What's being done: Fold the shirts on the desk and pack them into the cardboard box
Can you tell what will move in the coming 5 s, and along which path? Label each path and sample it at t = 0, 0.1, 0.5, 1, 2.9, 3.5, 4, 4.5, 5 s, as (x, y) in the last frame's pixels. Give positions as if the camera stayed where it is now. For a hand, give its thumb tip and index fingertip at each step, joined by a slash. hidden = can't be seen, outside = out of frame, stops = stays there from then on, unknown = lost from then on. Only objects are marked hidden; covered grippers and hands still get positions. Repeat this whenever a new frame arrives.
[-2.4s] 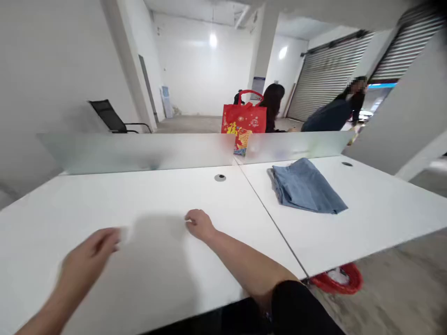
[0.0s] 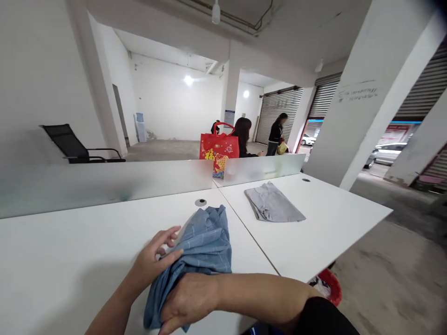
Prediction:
blue checked shirt: (199, 251) (196, 253) (177, 262) (193, 268) (196, 309) (187, 265) (188, 278) stops
left hand: (177, 245)/(177, 231) (180, 251)/(179, 247) unknown

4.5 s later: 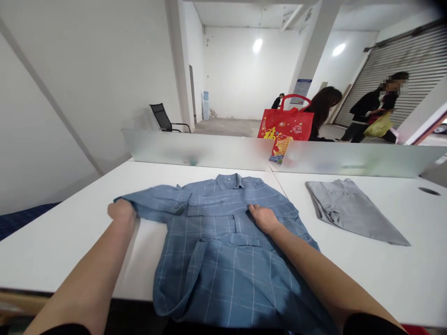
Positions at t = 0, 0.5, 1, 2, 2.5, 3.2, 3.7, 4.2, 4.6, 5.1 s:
blue checked shirt: (234, 242) (236, 243) (237, 239) (223, 230) (223, 237) (224, 243) (222, 241) (223, 241) (220, 235) (225, 236)
right hand: (253, 210)/(251, 207) (322, 201)/(315, 204) (296, 201)/(292, 202) (239, 226)/(244, 230) (281, 315)/(273, 310) (284, 329)/(275, 312) outside/(248, 322) outside outside (275, 217)/(270, 214)

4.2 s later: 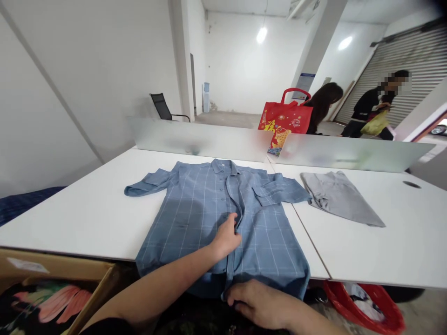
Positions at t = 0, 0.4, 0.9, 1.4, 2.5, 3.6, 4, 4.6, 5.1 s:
blue checked shirt: (223, 221) (220, 216) (225, 216) (219, 207) (225, 202) (223, 206) (223, 205) (220, 198) (220, 198)
left hand: (238, 235)/(238, 216) (235, 220)/(232, 223) (208, 202)/(210, 200) (206, 187)/(205, 181) (210, 179)/(208, 174) (210, 178)/(209, 174) (210, 179)/(209, 174) (210, 179)/(209, 174) (186, 173)/(185, 170)
right hand: (240, 311)/(224, 308) (257, 315)/(245, 310) (270, 200)/(266, 198) (251, 186)/(252, 180) (249, 170)/(250, 176) (225, 177)/(227, 177) (238, 204)/(234, 207) (227, 176)/(227, 172) (225, 171)/(227, 167)

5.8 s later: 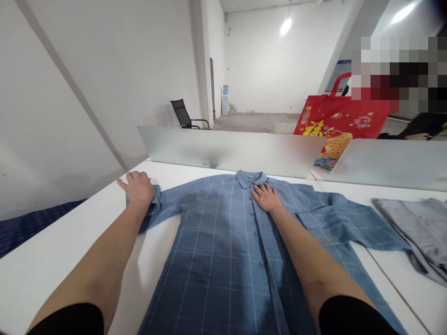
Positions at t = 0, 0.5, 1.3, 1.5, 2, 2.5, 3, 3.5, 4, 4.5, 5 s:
blue checked shirt: (246, 244) (246, 245) (247, 251) (247, 251) (247, 251) (249, 254) (241, 251) (241, 247) (245, 245) stops
left hand: (147, 178)/(146, 176) (163, 185)/(164, 183) (224, 201)/(221, 192) (223, 201)/(221, 192) (238, 215)/(238, 205) (264, 257)/(266, 240) (264, 260)/(267, 243) (263, 258)/(265, 241) (267, 264)/(266, 243) (272, 265)/(268, 243) (281, 247)/(278, 228)
right hand: (253, 192)/(254, 185) (253, 192)/(254, 185) (251, 192)/(253, 185) (251, 191)/(255, 186) outside outside outside outside outside outside/(383, 306) (298, 231)/(294, 216)

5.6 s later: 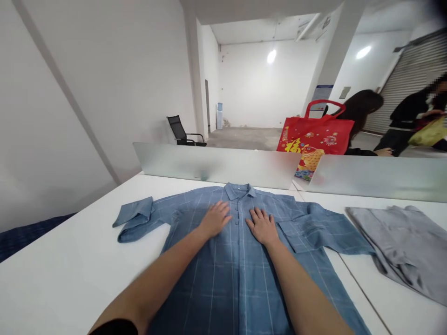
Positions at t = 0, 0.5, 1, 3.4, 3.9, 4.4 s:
left hand: (230, 218)/(231, 211) (191, 198)/(188, 193) (261, 223)/(261, 215) (200, 193)/(209, 195) (201, 199)/(198, 202) (201, 206)/(197, 208)
right hand: (247, 219)/(250, 211) (246, 219)/(250, 211) (259, 220)/(254, 211) (251, 186)/(250, 186) (291, 214)/(288, 209) (289, 215)/(286, 211)

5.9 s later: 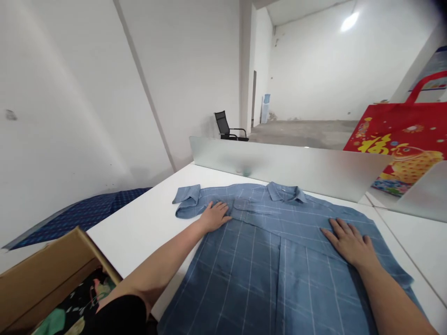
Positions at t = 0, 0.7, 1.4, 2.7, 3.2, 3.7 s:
left hand: (231, 216)/(230, 208) (193, 201)/(191, 204) (230, 179)/(229, 178) (239, 206)/(238, 199) (219, 195)/(221, 197) (230, 188)/(231, 189)

